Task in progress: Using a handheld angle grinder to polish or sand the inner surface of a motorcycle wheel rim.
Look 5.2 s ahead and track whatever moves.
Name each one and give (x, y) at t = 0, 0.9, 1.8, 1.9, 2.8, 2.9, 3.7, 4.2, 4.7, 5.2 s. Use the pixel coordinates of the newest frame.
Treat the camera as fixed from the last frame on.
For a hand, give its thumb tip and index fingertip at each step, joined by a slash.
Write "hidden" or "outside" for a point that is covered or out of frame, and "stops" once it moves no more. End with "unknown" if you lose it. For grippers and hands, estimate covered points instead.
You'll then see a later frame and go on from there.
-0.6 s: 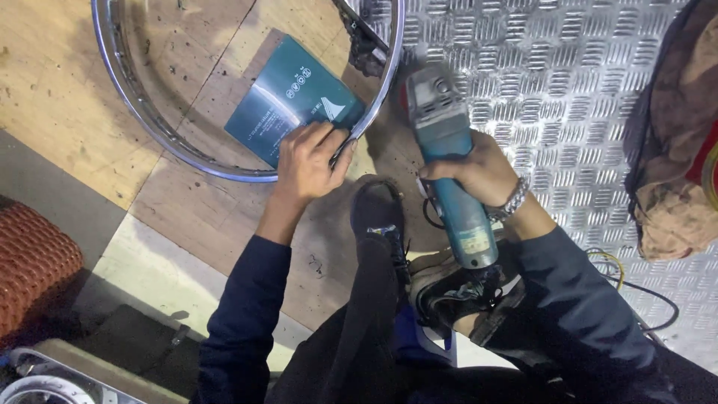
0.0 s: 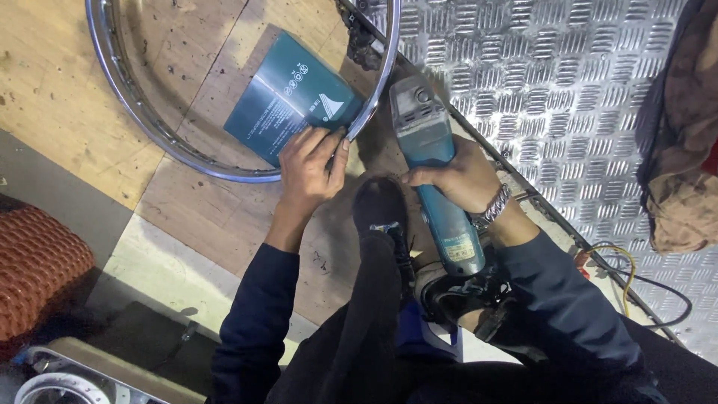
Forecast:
teal angle grinder: (435, 171) (459, 104) (460, 146) (457, 150) (429, 188) (434, 182) (449, 152) (460, 91) (463, 80) (447, 164)
left hand: (346, 140)/(347, 135) (344, 140)/(340, 131) (328, 161)/(307, 145) (351, 139)/(343, 123) (345, 122)/(347, 130) (347, 124)/(347, 129) (350, 126)/(348, 137) (350, 131)/(350, 122) (351, 130)/(349, 123) (355, 135)/(347, 126)
right hand: (398, 176)/(419, 149) (426, 112)/(436, 102) (421, 150)/(443, 124) (420, 154)/(441, 128) (389, 197)/(410, 169) (395, 189)/(415, 162) (412, 160)/(435, 130) (430, 100)/(440, 76) (431, 82)/(440, 67) (405, 172)/(426, 139)

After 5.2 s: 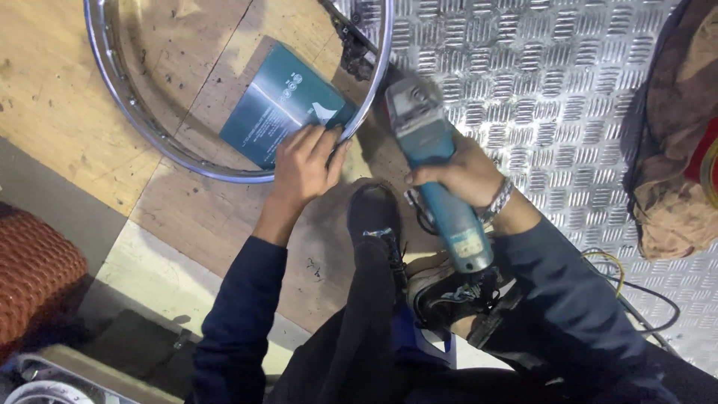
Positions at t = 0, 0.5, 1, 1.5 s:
teal angle grinder: (438, 171) (441, 184) (432, 189) (438, 182)
chrome motorcycle wheel rim: (239, 62) (255, 60) stops
left hand: (348, 142)/(341, 133) (327, 146)/(317, 147) (347, 129)/(333, 145) (351, 134)/(332, 149)
right hand: (396, 178)/(417, 146) (403, 190)/(418, 162) (393, 193)/(410, 168) (406, 181)/(419, 163)

